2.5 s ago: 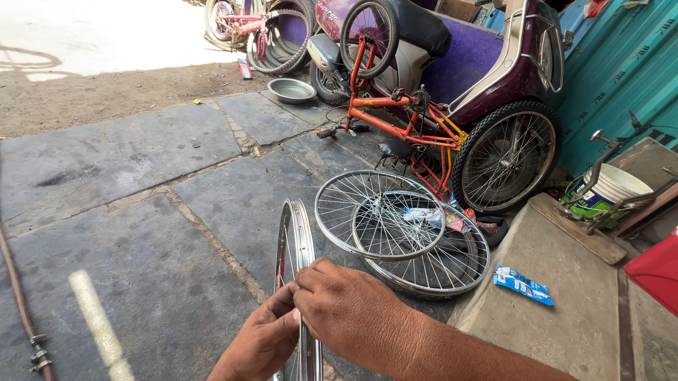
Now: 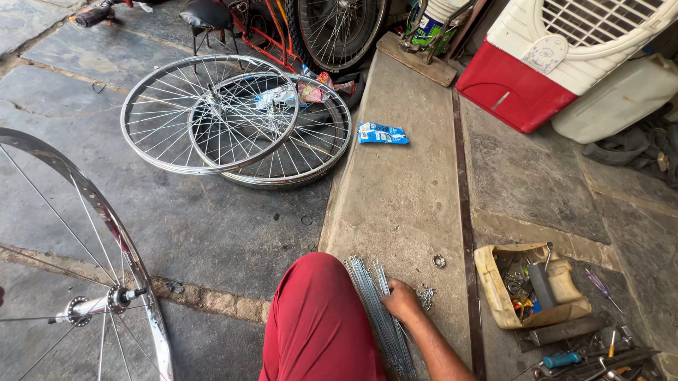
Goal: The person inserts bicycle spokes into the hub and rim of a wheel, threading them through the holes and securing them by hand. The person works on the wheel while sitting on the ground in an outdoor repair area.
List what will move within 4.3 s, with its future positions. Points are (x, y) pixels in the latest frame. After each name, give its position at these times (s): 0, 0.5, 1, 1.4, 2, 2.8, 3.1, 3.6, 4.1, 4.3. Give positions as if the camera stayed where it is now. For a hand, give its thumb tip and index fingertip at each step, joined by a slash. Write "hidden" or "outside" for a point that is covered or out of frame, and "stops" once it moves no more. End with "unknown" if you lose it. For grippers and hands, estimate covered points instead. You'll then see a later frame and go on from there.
partly laced silver bicycle wheel: hidden hidden hidden (59, 309) (162, 321) (207, 286) (196, 283) (169, 284) stops
handful of silver spokes: (390, 302) (398, 308) (411, 221) (340, 161) (181, 199) (344, 227) (332, 227) (310, 196) (241, 204) (236, 206)
right hand: (379, 295)/(384, 290) (387, 289)/(382, 289) (406, 218)/(400, 216) (335, 182)/(331, 181) (186, 227)/(193, 173) (359, 246)/(363, 224) (354, 241)/(359, 221) (309, 197)/(300, 194) (219, 239)/(209, 238) (226, 232)/(215, 244)

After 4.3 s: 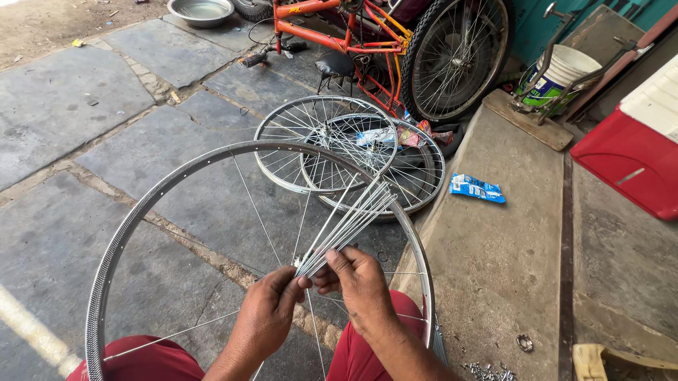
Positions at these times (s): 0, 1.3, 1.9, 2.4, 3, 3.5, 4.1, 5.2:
handful of silver spokes: (344, 231) (288, 205) (286, 199) (286, 198) (265, 199) (261, 199) (317, 214) (286, 196)
left hand: (303, 278)/(302, 288) (281, 263)/(283, 276) (275, 259)/(283, 253) (275, 260)/(282, 264) (260, 255)/(269, 246) (258, 255)/(266, 254) (285, 264)/(290, 271) (270, 254)/(278, 257)
right hand: (332, 251)/(319, 259) (325, 274)/(327, 268) (343, 244)/(339, 243) (329, 265)/(327, 263) (360, 229)/(354, 230) (348, 233)/(342, 234) (331, 242)/(326, 241) (310, 237)/(308, 239)

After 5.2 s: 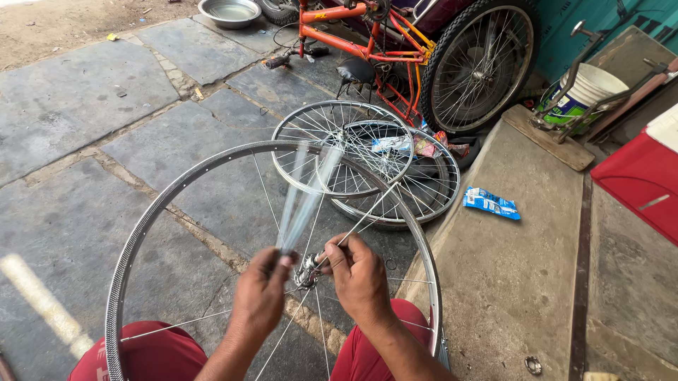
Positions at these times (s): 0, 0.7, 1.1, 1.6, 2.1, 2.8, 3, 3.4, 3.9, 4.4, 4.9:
partly laced silver bicycle wheel: (288, 277) (288, 277) (288, 277) (288, 277) (288, 277) (288, 277) (288, 277) (288, 277) (287, 276) (293, 283) (304, 276)
handful of silver spokes: (305, 203) (275, 199) (310, 209) (252, 205) (307, 204) (253, 194) (255, 195) (268, 196) (272, 200) (306, 206) (304, 201)
left hand: (286, 260)/(292, 263) (267, 252)/(276, 252) (286, 262)/(290, 271) (255, 253)/(262, 259) (282, 257)/(287, 263) (249, 246)/(257, 238) (251, 249)/(259, 242) (262, 250)/(271, 253) (274, 253)/(285, 245) (299, 263)/(312, 269) (303, 258)/(315, 259)
right hand: (327, 247)/(324, 249) (302, 269)/(310, 259) (314, 238)/(312, 243) (303, 247)/(304, 246) (305, 231)/(306, 235) (323, 222)/(323, 222) (320, 226)/(320, 226) (321, 237)/(320, 236) (351, 237)/(345, 251) (357, 244)/(348, 252) (352, 239)/(350, 239)

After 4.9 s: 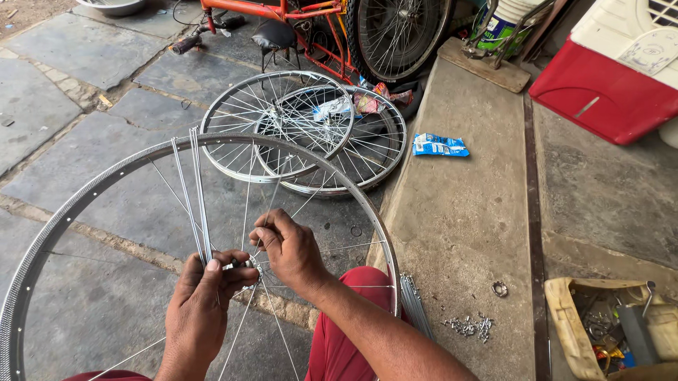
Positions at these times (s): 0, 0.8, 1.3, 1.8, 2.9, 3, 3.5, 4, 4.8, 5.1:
partly laced silver bicycle wheel: (222, 280) (245, 272) (245, 272) (230, 290) (117, 195) (113, 214) (158, 240) (161, 228) (164, 225) (147, 238)
handful of silver spokes: (195, 201) (296, 188) (425, 310) hidden hidden hidden hidden hidden hidden hidden
left hand: (211, 264)/(227, 260) (267, 277)/(257, 263) (264, 275)/(260, 264) (267, 275)/(270, 265) unknown
right hand: (262, 227)/(261, 228) (288, 221)/(280, 225) (438, 334)/(443, 329) (416, 269)/(413, 277) (306, 225)/(316, 202) (259, 242)/(270, 222) (172, 301)/(192, 278) (212, 263)/(219, 239) (194, 252)/(205, 236) (208, 182)/(193, 201)

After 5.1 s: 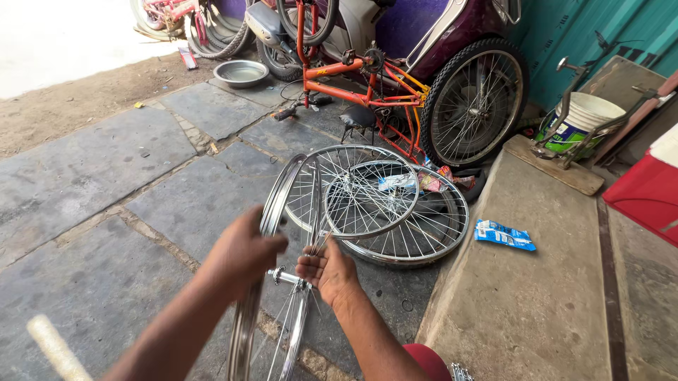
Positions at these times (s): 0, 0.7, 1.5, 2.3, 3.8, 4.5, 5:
partly laced silver bicycle wheel: (275, 277) (291, 325) (300, 321) (289, 324) (313, 326) (311, 319) (316, 340)
left hand: (282, 244)/(275, 231) (308, 227)/(305, 236) (304, 235)/(312, 238) (303, 226)/(313, 242) (313, 302)/(320, 294) (317, 295)/(320, 290) (326, 339)/(324, 308)
right hand: (322, 238)/(304, 251) (316, 280)/(327, 275) (323, 276)/(326, 274) (285, 295)/(294, 275) (493, 371)/(495, 362) (405, 304)/(404, 293) (324, 305)/(328, 297)

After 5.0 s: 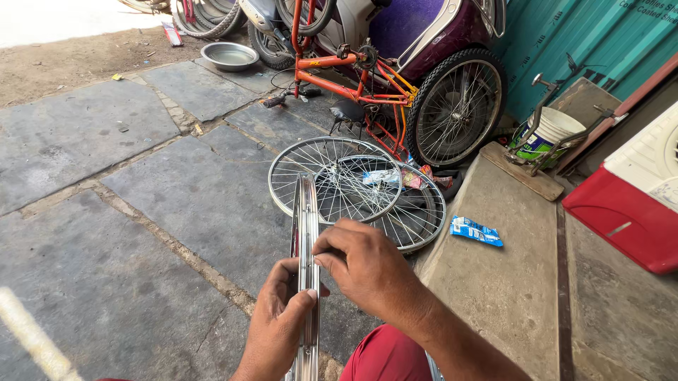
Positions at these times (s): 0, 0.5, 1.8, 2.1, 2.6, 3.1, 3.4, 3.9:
partly laced silver bicycle wheel: (306, 291) (305, 296) (307, 254) (308, 243) (312, 242) (317, 238) (323, 257) (298, 277)
left hand: (313, 293)/(312, 269) (317, 289)/(315, 268) (317, 255)/(321, 248) (316, 245)/(323, 237) (321, 243)/(330, 233) (322, 234)/(332, 225) (322, 239)/(333, 229) (277, 226)/(295, 227)
right hand: (316, 259)/(320, 253) (314, 258)/(321, 253) (315, 260)/(325, 247) (317, 257)/(328, 243) (322, 254)/(331, 241) (322, 247)/(329, 235) (327, 242)/(333, 234) (328, 271)/(329, 272)

